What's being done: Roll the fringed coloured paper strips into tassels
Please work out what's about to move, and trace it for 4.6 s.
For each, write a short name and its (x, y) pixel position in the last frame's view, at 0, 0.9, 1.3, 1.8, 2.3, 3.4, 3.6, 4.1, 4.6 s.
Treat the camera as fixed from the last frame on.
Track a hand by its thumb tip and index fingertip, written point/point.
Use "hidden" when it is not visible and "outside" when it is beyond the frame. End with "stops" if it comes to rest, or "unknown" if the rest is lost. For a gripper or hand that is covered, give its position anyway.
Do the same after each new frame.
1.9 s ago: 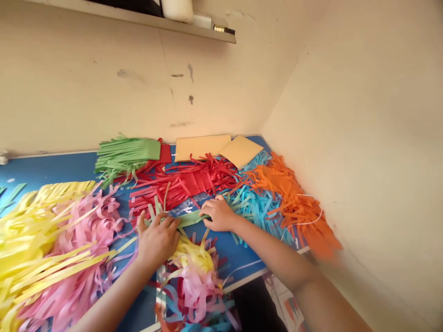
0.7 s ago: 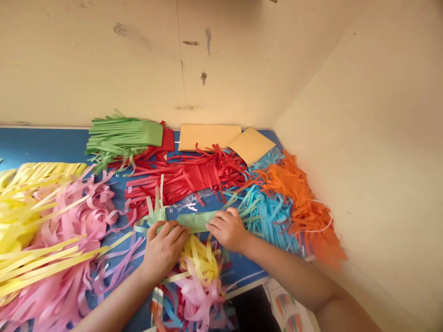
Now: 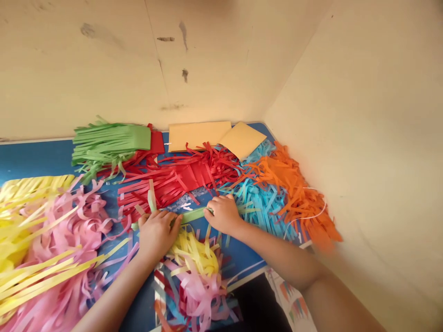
left hand: (181, 215)/(176, 223) (186, 216)/(186, 219) (176, 222)/(182, 223) (178, 225)/(178, 220) (181, 222)/(181, 223) (185, 217)/(189, 218) (179, 220)/(187, 218) (179, 219)/(177, 222) (177, 222)/(191, 218)
right hand: (205, 209)/(210, 212) (197, 212)/(200, 214) (202, 212)/(204, 214) (207, 210)/(209, 211) (207, 215)/(211, 215) (196, 211)/(198, 211) (197, 213)/(200, 215) (204, 209)/(207, 209) (201, 210)/(203, 212)

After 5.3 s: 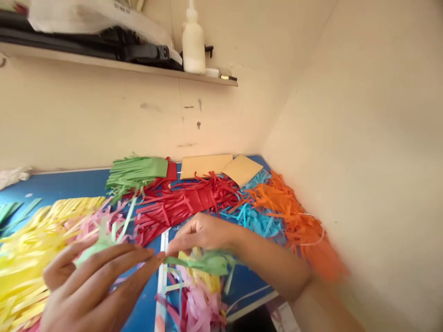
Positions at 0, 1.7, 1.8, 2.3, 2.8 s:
light green fringed paper tassel: (166, 256) hidden (131, 282) (182, 256) (197, 257)
right hand: (164, 251)/(170, 262) (187, 229)/(183, 231) (186, 232)/(181, 233) (188, 249)/(188, 246) (203, 253)/(204, 244)

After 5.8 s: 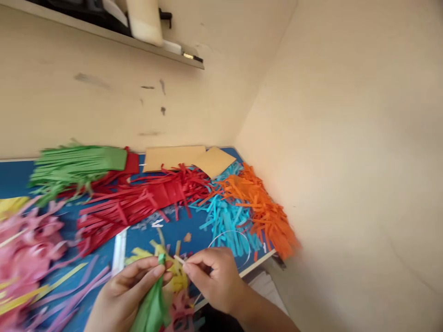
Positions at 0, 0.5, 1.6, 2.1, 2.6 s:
light green fringed paper tassel: hidden (147, 324) outside outside outside
bunch of multicoloured paper tassels: (174, 290) (174, 290) (163, 330) (154, 319) (147, 310)
thin white ribbon strand: (230, 232) (221, 240) outside hidden hidden
right hand: (188, 266)/(185, 275) (173, 279)/(171, 295) unknown

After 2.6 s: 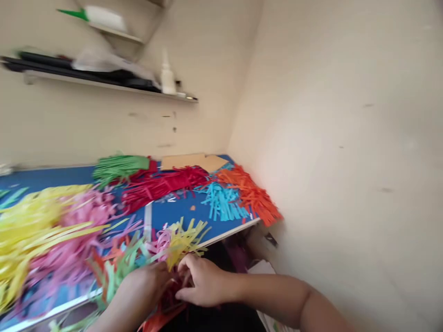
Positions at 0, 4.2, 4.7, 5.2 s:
light green fringed paper tassel: (123, 269) (148, 266) (158, 261) (125, 272)
bunch of multicoloured paper tassels: (163, 263) (153, 288) (153, 293) (131, 295)
left hand: (168, 278)/(167, 288) outside unknown
right hand: (177, 301)/(176, 274) outside outside outside

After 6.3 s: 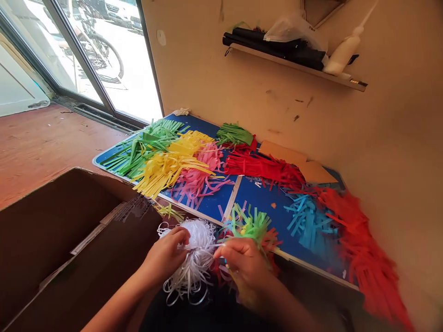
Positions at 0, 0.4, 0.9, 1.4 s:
bunch of multicoloured paper tassels: (246, 246) (246, 246) (246, 246) (228, 248)
thin white ribbon strand: (208, 246) (202, 245) (195, 243) (188, 242)
bundle of white ribbon: (192, 256) (190, 250) (177, 247) (162, 233)
left hand: (186, 249)/(189, 246) (177, 250)/(181, 250) (162, 222)/(159, 213) (143, 220)/(142, 210)
right hand: (219, 250)/(213, 261) (192, 259)/(196, 256) (192, 267)/(206, 269) (215, 254)/(218, 272)

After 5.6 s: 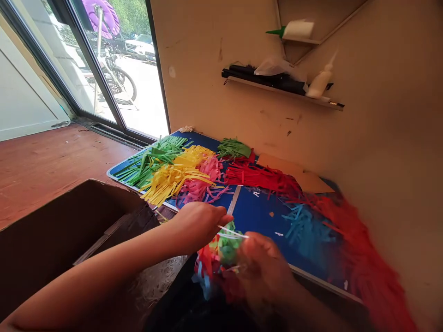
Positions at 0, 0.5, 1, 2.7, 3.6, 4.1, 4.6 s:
light green fringed paper tassel: (229, 243) (258, 244) (287, 245) (317, 240) (327, 226) (316, 225) (304, 229)
bunch of multicoloured paper tassels: (220, 265) (251, 270) (281, 276) (316, 285) (304, 265) (301, 253) (289, 263)
thin white ribbon strand: (234, 233) (270, 250) (231, 240) (291, 242) (286, 220) (292, 217) (284, 231)
bundle of white ribbon: (158, 279) (169, 258) (175, 245) hidden hidden hidden hidden
left hand: (232, 221)/(216, 231) (179, 252)/(177, 251) (171, 241)/(169, 238) (260, 248)/(268, 242) unknown

